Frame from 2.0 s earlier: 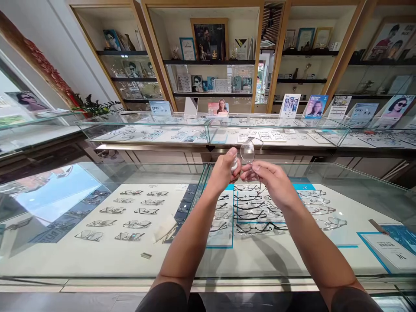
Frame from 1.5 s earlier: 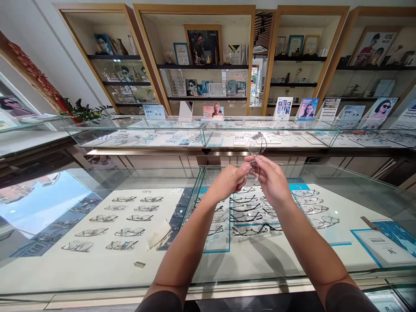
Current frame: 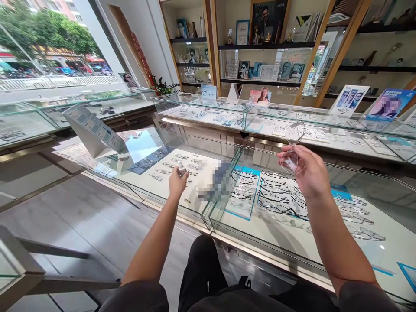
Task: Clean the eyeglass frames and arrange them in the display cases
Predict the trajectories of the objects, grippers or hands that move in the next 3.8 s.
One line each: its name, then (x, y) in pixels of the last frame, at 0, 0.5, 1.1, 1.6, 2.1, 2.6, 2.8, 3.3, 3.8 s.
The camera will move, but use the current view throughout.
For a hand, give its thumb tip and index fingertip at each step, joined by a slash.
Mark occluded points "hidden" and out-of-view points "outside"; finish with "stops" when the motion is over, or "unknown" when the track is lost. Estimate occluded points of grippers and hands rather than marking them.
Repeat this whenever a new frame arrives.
thin round metal eyeglasses: (293, 146) (293, 145) (292, 146) (286, 148) (312, 138) (317, 131) (311, 130) (311, 129) (307, 130)
beige cleaning cloth: (204, 190) (205, 188) (206, 186) (224, 159) (275, 142) (299, 154) (297, 155) (296, 151) (293, 151)
left hand: (188, 172)/(183, 167) (214, 182)/(209, 176) (208, 181)/(204, 181) (229, 153)/(225, 153) (285, 128)/(273, 129) (305, 138)/(286, 142) (309, 141)/(292, 144) (307, 143)/(305, 151) (306, 147)/(302, 147)
right hand: (294, 147)/(285, 150) (293, 149)/(285, 151) (291, 150)/(283, 152) (287, 153)/(277, 157) (313, 140)/(301, 141) (318, 134)/(304, 134) (311, 135)/(297, 138) (309, 135)/(297, 136) (304, 136)/(291, 135)

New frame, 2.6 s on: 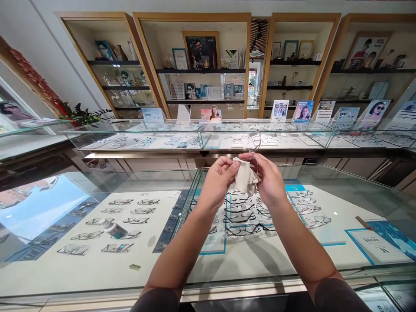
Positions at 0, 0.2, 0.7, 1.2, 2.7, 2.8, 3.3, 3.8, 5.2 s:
thin round metal eyeglasses: (253, 152) (247, 151) (247, 149) (245, 151) (248, 153) (250, 154) (234, 161) (231, 160) (231, 159)
beige cleaning cloth: (244, 177) (243, 178) (242, 174) (239, 174) (246, 179) (244, 174) (231, 161) (230, 163) (232, 160)
left hand: (242, 162)/(231, 166) (247, 164)/(238, 166) (246, 166)/(250, 171) (248, 169)/(247, 166) (241, 161)/(244, 177) (236, 158)/(243, 171) (226, 155)/(231, 168) (238, 166)/(235, 165) (236, 166)/(237, 157)
right hand: (254, 155)/(244, 156) (249, 156)/(239, 161) (247, 157)/(239, 158) (243, 159)/(234, 158) (248, 157)/(243, 158) (253, 153)/(248, 155) (233, 169)/(229, 174) (233, 171)/(231, 178) (235, 167)/(234, 175)

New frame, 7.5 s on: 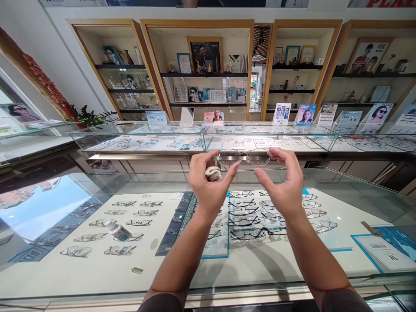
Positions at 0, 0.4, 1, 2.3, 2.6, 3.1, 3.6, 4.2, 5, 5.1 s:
beige cleaning cloth: (213, 173) (215, 171) (214, 168) (215, 173) (215, 169) (213, 167) (214, 170) (209, 163) (211, 167) (212, 169)
right hand: (256, 169)/(267, 151) (255, 165)/(263, 150) (257, 164)/(264, 149) (255, 164)/(262, 152) (256, 163)/(266, 153) (258, 163)/(267, 150) (258, 162)/(262, 149) (258, 163)/(262, 152) (264, 160)/(261, 152) (266, 160)/(262, 149)

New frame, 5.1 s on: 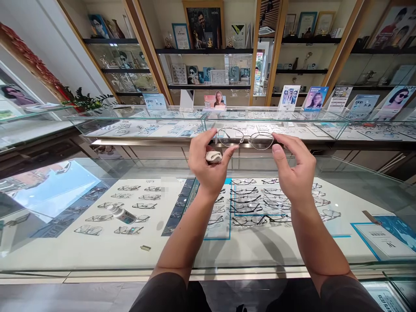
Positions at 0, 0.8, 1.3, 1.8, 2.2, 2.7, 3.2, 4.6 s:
thin round metal eyeglasses: (246, 138) (243, 137) (247, 142) (249, 143) (246, 152) (248, 150) (228, 165) (214, 179)
beige cleaning cloth: (213, 157) (213, 158) (216, 161) (216, 152) (226, 162) (220, 159) (208, 184) (216, 175)
left hand: (238, 147)/(217, 132) (234, 145)/(213, 131) (240, 147)/(217, 133) (242, 147)/(225, 131) (251, 164)/(243, 139) (244, 158)/(234, 134) (236, 181)/(231, 181) (218, 181)/(216, 176)
right hand: (274, 147)/(270, 136) (279, 146)/(273, 132) (281, 142)/(275, 136) (283, 143)/(280, 137) (259, 158)/(257, 159) (257, 160)/(257, 164) (234, 181)/(229, 179) (319, 245)/(314, 252)

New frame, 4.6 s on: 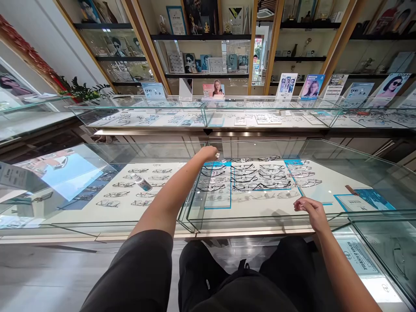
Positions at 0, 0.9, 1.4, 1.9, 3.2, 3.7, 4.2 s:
beige cleaning cloth: (216, 155) (184, 169) stops
white display case door with gold edge: (260, 234) (260, 234) (260, 234) (260, 245) (256, 247) stops
light thin-rimmed eyeglasses: (296, 162) (296, 162) (296, 162) (296, 162) (300, 162) (294, 160) (301, 147)
left hand: (218, 160)/(217, 156) (216, 192)/(218, 186) (241, 232)/(237, 239) (241, 229)/(240, 236) (225, 234)/(212, 211) stops
right hand: (299, 200)/(295, 207) (301, 199)/(296, 206) (306, 207)/(300, 213) (325, 251)/(318, 255) (297, 166)/(297, 161) (295, 164)/(296, 159) (306, 155)/(305, 157)

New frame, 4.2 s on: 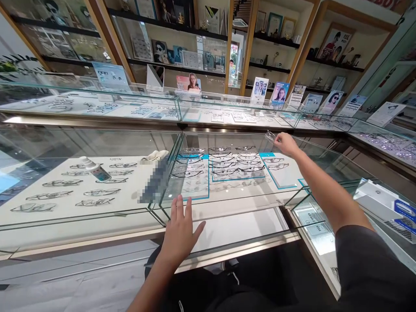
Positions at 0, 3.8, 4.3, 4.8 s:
left hand: (201, 218)/(189, 198) (188, 209)/(191, 202) (195, 198)/(193, 195) (195, 195)/(192, 195)

